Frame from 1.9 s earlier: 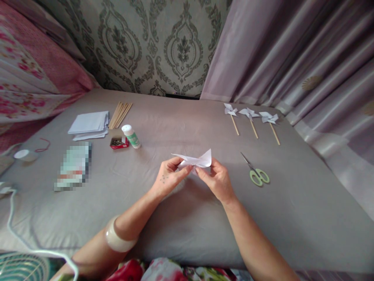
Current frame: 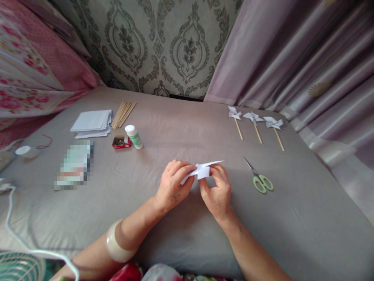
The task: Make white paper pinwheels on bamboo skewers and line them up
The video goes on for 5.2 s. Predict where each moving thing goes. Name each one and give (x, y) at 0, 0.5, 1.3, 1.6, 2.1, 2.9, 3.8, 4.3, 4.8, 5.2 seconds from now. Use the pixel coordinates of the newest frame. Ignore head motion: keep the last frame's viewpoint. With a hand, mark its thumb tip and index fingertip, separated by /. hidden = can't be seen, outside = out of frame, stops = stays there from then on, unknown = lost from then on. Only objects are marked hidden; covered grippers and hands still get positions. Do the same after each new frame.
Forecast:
left hand: (192, 173)/(198, 170) (193, 176)/(198, 171) (196, 169)/(196, 168) (199, 171)/(197, 172) (198, 169)/(196, 173) (114, 123)/(116, 121) unknown
right hand: (200, 173)/(200, 172) (200, 174)/(201, 172) (215, 166)/(219, 158) (201, 170)/(199, 165) (202, 167)/(201, 164) (200, 168)/(201, 166) (200, 167)/(197, 166) (201, 167)/(197, 165) (200, 167)/(196, 165) (202, 166)/(204, 164)

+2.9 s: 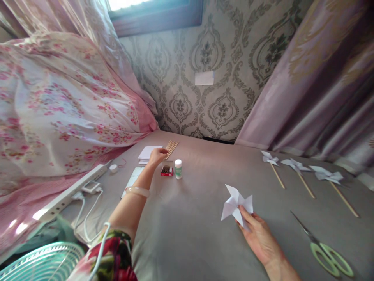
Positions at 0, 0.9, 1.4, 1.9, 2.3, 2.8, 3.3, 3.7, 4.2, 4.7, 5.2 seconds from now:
white paper pinwheel head: (237, 205) (236, 206) (237, 206) (236, 206) (240, 204) (245, 200) (244, 201) (245, 201) (262, 190) (255, 191) (255, 195)
bamboo skewer: hidden hidden hidden hidden (189, 122) (203, 199) (201, 202) (196, 204) (226, 207) (230, 216) (231, 219)
right hand: (238, 207)/(238, 206) (238, 205)/(234, 204) (239, 205)/(234, 204) (239, 205)/(233, 203) (240, 205)/(242, 204) (246, 204)/(247, 203) (245, 203)/(247, 204) (245, 203)/(247, 203) (262, 191)/(261, 191) (254, 188)/(248, 188) (254, 190)/(248, 193)

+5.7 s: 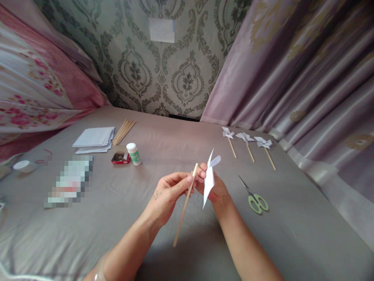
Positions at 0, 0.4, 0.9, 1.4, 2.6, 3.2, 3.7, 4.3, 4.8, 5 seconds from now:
white paper pinwheel head: (210, 174) (207, 175) (205, 175) (205, 174) (206, 174) (205, 174) (204, 175) (204, 175) (203, 175) (201, 175)
bamboo skewer: (186, 205) (182, 201) (182, 201) (182, 200) (185, 193) (183, 194) (182, 195) (182, 192) stops
right hand: (211, 171)/(205, 174) (207, 171)/(203, 177) (206, 172)/(201, 175) (205, 171)/(202, 178) (201, 172)/(204, 178) stops

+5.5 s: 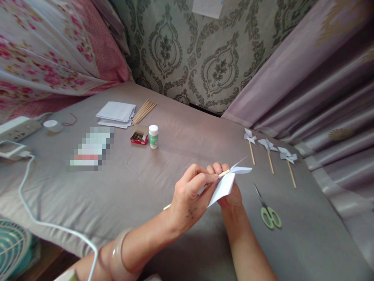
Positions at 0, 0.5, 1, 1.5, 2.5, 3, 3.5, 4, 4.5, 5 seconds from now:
white paper pinwheel head: (228, 177) (227, 175) (230, 178) (224, 175) (217, 177) (215, 176) stops
bamboo skewer: (197, 190) (196, 188) (197, 189) (198, 189) (197, 200) (196, 199) stops
left hand: (217, 182)/(221, 182) (217, 181)/(219, 181) (217, 182)/(221, 182) (215, 179)/(217, 180) (211, 182)/(204, 175) (206, 175)/(204, 172) (206, 177)/(209, 171) (205, 177)/(209, 172) (206, 176)/(207, 171) (207, 176)/(209, 174)
right hand: (226, 173)/(224, 175) (231, 173)/(222, 174) (226, 170)/(223, 178) (221, 168)/(219, 175) (219, 170)/(221, 178) (225, 184)/(222, 181) (216, 184)/(216, 178) (216, 183)/(217, 175) (214, 183)/(217, 167) (214, 182)/(217, 168)

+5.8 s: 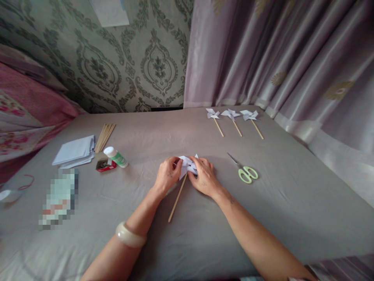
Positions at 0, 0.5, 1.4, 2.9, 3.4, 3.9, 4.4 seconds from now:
bamboo skewer: (178, 195) (178, 199) (177, 200) stops
left hand: (181, 161)/(182, 162) (179, 162)/(184, 159) (181, 162)/(185, 161) (182, 163)/(183, 165) (184, 165)/(186, 166) (184, 173)/(187, 164) (179, 174)/(188, 166)
right hand: (190, 172)/(188, 158) (189, 174)/(195, 155) (190, 173)/(193, 165) (190, 175)/(190, 167) stops

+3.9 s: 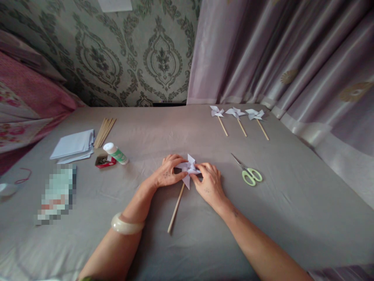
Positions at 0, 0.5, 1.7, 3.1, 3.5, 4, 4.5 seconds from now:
white paper pinwheel head: (190, 169) (189, 170) (189, 172) (191, 134) (189, 136) (189, 134) (170, 126)
bamboo skewer: (178, 203) (178, 202) (178, 202) (184, 163) (184, 164) (183, 162) (179, 157)
left hand: (186, 173)/(189, 163) (180, 173)/(190, 165) (185, 196)/(180, 197) (189, 170)/(190, 165) (187, 169)/(190, 165) (185, 166)/(189, 163) (183, 163)/(185, 157)
right hand: (192, 173)/(193, 167) (191, 173)/(193, 167) (208, 161)/(201, 165) (221, 148)/(215, 127) (219, 149)/(208, 134) (220, 143)/(210, 120) (188, 172)/(186, 172)

